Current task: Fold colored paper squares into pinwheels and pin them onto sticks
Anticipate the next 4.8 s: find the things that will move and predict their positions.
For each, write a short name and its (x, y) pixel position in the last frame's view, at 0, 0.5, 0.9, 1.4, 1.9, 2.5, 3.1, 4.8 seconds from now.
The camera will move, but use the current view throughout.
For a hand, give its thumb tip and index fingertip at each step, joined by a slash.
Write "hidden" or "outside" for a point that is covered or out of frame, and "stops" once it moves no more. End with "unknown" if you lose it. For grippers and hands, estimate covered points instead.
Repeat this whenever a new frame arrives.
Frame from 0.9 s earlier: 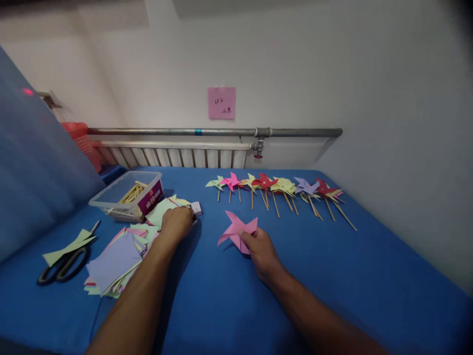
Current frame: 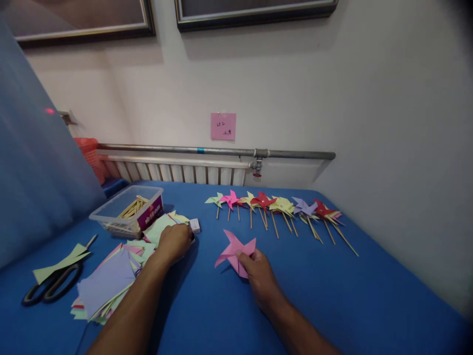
left hand: (187, 235)/(188, 239) (187, 230)/(188, 234) (209, 248)/(213, 253) (206, 253)/(210, 258) (210, 252)/(208, 259) (208, 261)/(212, 266) (208, 251)/(213, 257) (230, 252)/(231, 257)

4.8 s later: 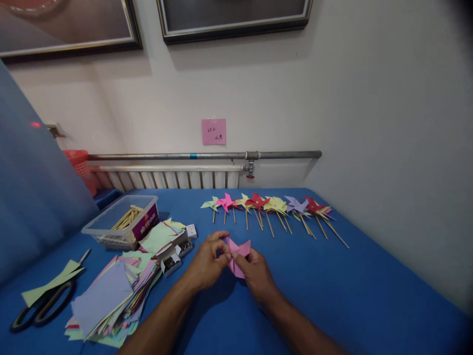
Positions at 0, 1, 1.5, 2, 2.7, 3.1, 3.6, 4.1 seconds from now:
left hand: (227, 256)/(228, 260) (226, 255)/(228, 258) (226, 254)/(227, 259) (224, 253)/(225, 258) (224, 247)/(223, 245) (233, 255)/(224, 254) stops

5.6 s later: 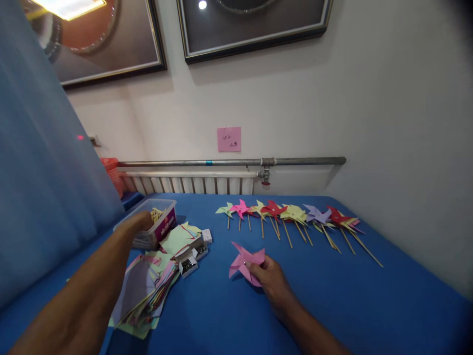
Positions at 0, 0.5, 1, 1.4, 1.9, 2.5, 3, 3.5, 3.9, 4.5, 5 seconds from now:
light pink paper pinwheel: (247, 263) (247, 263) (246, 262) (250, 260) (254, 257) stops
small metal thumbtack: (245, 263) (245, 263) (244, 262) (248, 260) (253, 257) hidden hidden hidden hidden (252, 257) (252, 257)
thin wooden stick: hidden hidden hidden (207, 217) (236, 248) (236, 259) (237, 260) stops
right hand: (242, 262)/(244, 261) (243, 262)/(247, 264) (243, 262)/(245, 263) (245, 258)/(247, 258) (249, 255)/(254, 257) (248, 254)/(251, 256) stops

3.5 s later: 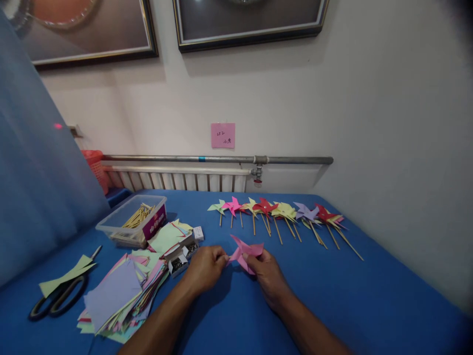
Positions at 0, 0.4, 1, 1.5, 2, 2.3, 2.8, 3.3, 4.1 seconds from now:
light pink paper pinwheel: (246, 253) (246, 253) (246, 253) (245, 252) (244, 251) (239, 241) (227, 229) (225, 228) (230, 226)
small metal thumbtack: hidden hidden (243, 254) (244, 254) (244, 252) (240, 242) (227, 231) (226, 229) (230, 227)
left hand: (224, 257)/(222, 267) (225, 256)/(221, 268) (226, 258)/(224, 268) (226, 262)/(226, 269) (226, 268)/(226, 274) (231, 258)/(225, 265) (232, 248)/(225, 256) (233, 247)/(226, 254) (235, 253)/(229, 260)
right hand: (240, 252)/(241, 250) (240, 252)/(242, 251) (240, 251)/(241, 250) (241, 250)/(242, 250) (242, 249)/(244, 250) (251, 239)/(248, 246) (220, 276)/(224, 287) (223, 278)/(225, 286) (229, 274)/(230, 281)

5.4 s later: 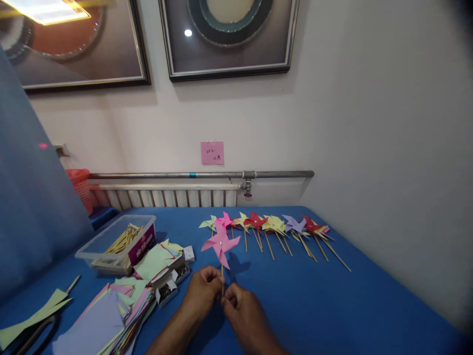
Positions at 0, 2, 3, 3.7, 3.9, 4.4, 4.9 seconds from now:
light pink paper pinwheel: (221, 243) (233, 219) stops
thin wooden stick: (222, 273) (237, 236) stops
light green paper square with slits: (154, 262) (154, 262) (154, 262) (154, 262) (154, 262) (155, 256) (152, 252)
left hand: (226, 277)/(220, 283) (215, 286)/(214, 289) (195, 266)/(196, 269) (155, 266)/(155, 266) (157, 269)/(156, 266) (156, 271)/(158, 268) (149, 258)/(154, 267)

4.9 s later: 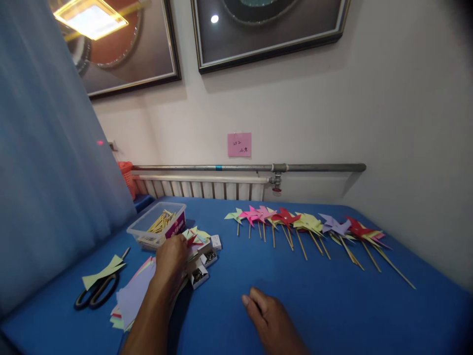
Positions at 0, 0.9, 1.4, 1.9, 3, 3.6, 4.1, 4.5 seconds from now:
light green paper square with slits: (188, 235) (180, 231) (215, 239) (265, 272) (262, 276) stops
left hand: (182, 241)/(185, 250) (174, 232)/(179, 236) (211, 234)/(207, 238) (253, 262)/(245, 265) (260, 275)/(257, 276) (264, 278)/(260, 279) stops
right hand: (240, 293)/(255, 315) (241, 295)/(256, 315) (245, 282)/(251, 299) unknown

